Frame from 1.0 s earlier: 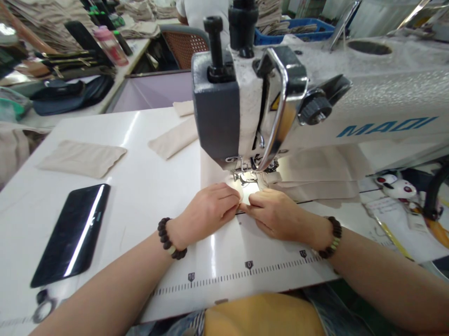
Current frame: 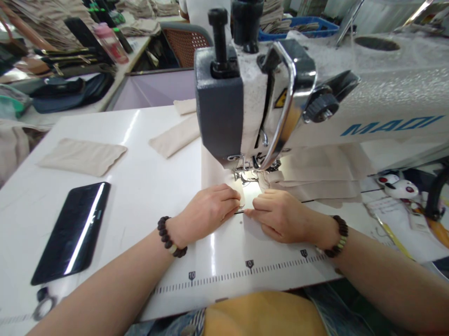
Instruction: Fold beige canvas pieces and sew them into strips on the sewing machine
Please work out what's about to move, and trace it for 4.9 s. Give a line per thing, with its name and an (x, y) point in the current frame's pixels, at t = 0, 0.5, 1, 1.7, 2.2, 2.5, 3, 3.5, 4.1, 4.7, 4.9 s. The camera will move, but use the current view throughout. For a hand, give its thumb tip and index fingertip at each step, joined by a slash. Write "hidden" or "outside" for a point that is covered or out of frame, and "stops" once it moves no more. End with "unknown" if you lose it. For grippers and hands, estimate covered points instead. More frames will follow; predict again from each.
beige canvas piece: (218, 175) (217, 172) (215, 168) (210, 160) (188, 201) (192, 210) (190, 195) (190, 175) (186, 169) (157, 244) (194, 233)
left hand: (242, 209)/(241, 209) (239, 210)/(239, 208) (236, 197)/(238, 195) (233, 184)/(235, 184) (238, 224)/(240, 219) (238, 227)/(245, 219) (237, 209)/(242, 205) (227, 186)/(237, 185) (220, 178)/(226, 172) (138, 255)/(154, 207) (154, 208)/(161, 173)
right hand: (255, 218)/(248, 216) (252, 210)/(246, 210) (252, 199)/(241, 194) (252, 196)/(241, 190) (256, 207)/(245, 206) (257, 219)/(251, 219) (254, 205)/(246, 205) (254, 197)/(241, 188) (255, 198)/(242, 190) (260, 200)/(246, 199) (261, 201)/(246, 201)

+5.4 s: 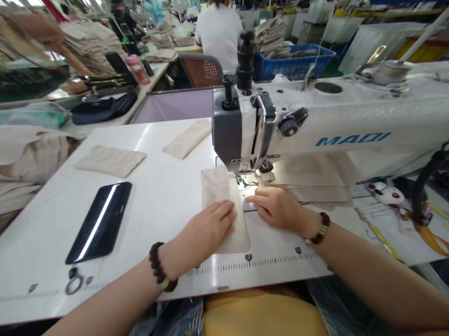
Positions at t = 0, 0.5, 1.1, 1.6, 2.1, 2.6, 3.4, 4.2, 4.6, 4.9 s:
beige canvas piece: (223, 205) (224, 181) (223, 177) (222, 176) (220, 174) (219, 170) (200, 199) (198, 187) (198, 178) (199, 175)
left hand: (235, 227)/(239, 214) (234, 194)/(237, 186) (232, 189)/(234, 185) (236, 198)/(238, 198) unknown
right hand: (258, 204)/(248, 205) (252, 203)/(245, 201) (252, 200)/(243, 195) (252, 202)/(244, 200) (252, 200)/(242, 194) (253, 199)/(243, 192) (256, 209)/(248, 211) (253, 201)/(243, 196) (253, 198)/(242, 191) (254, 200)/(242, 190)

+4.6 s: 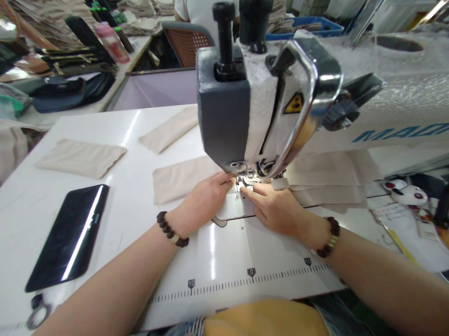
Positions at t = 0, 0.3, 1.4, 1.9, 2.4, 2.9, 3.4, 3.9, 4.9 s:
beige canvas piece: (189, 177) (191, 174) (185, 139) stops
beige canvas piece: (326, 169) (326, 169) (316, 176) (323, 203) (299, 291) (214, 255) (206, 243) (205, 244) (202, 240)
left hand: (229, 186)/(237, 187) (229, 186)/(237, 185) (223, 195)/(228, 185) (253, 242)/(271, 215) (240, 281)/(264, 287) (168, 262)/(177, 257) (163, 246)/(160, 217) (163, 251)/(171, 235) (162, 248)/(170, 234)
right hand: (255, 201)/(242, 192) (256, 202)/(242, 191) (296, 180)/(296, 185) (369, 231)/(369, 243) outside (273, 253)/(276, 203) (258, 238)/(246, 221) (254, 236)/(245, 221) (252, 233)/(245, 221)

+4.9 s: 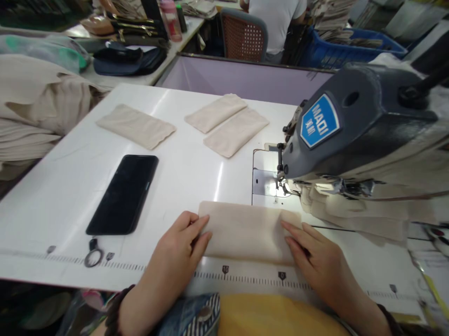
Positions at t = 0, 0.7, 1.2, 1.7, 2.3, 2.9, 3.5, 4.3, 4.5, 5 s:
beige canvas piece: (247, 232) (246, 231) (245, 230) (249, 231) (250, 228) (246, 229) (265, 183) (265, 177) stops
left hand: (208, 229)/(211, 217) (211, 230)/(210, 217) (212, 231)/(210, 217) (220, 229)/(223, 213) (256, 238)/(251, 208) (219, 246)/(224, 220) (267, 197)/(269, 190) (273, 193)/(271, 187) (273, 193)/(272, 187) (274, 203)/(274, 203)
right hand: (292, 239)/(281, 225) (294, 236)/(280, 223) (294, 234)/(279, 221) (288, 232)/(292, 216) (260, 241)/(254, 217) (260, 241)/(254, 217) (287, 215)/(275, 206) (289, 207)/(279, 199) (290, 207)/(278, 198) (291, 214)/(282, 209)

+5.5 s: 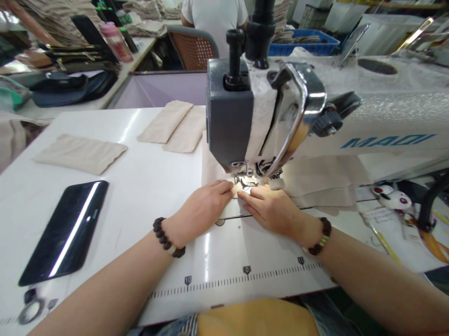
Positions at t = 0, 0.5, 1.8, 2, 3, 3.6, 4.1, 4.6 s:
beige canvas piece: (217, 172) (214, 165) (212, 163) (185, 191) (188, 196) (187, 177) (187, 176) (162, 176)
left hand: (232, 198)/(237, 198) (232, 189)/(235, 191) (231, 187)/(234, 185) (236, 207)/(231, 201) (231, 207)/(238, 206) (230, 189)/(238, 186) (226, 189)/(232, 182) (151, 176)/(168, 145)
right hand: (243, 203)/(239, 196) (244, 201)/(240, 190) (243, 202)/(241, 194) (245, 203)/(242, 198) (243, 211)/(243, 207) (242, 201)/(239, 190) (242, 201)/(240, 192) (245, 202)/(241, 194)

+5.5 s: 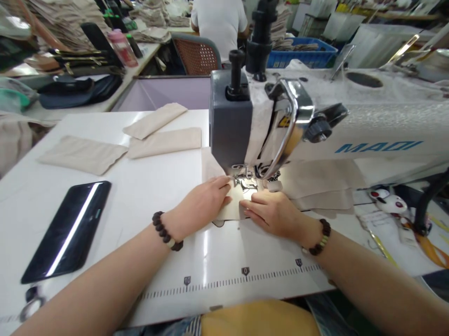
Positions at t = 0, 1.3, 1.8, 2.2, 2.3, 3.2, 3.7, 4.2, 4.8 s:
beige canvas piece: (221, 183) (218, 177) (214, 171) (212, 170) (212, 170) (187, 202) (191, 206) (190, 191) (189, 177)
left hand: (230, 196)/(230, 193) (232, 209)/(238, 206) (233, 193)/(234, 195) (232, 192)/(234, 192) (232, 192)/(234, 191) (239, 217)/(235, 207) (229, 220)/(229, 228) unknown
right hand: (245, 210)/(243, 208) (243, 213)/(242, 208) (243, 206)/(239, 194) (243, 206)/(240, 196) (242, 206)/(240, 196) (250, 202)/(240, 195) (250, 216)/(247, 221) (249, 206)/(240, 202) (250, 203)/(240, 195)

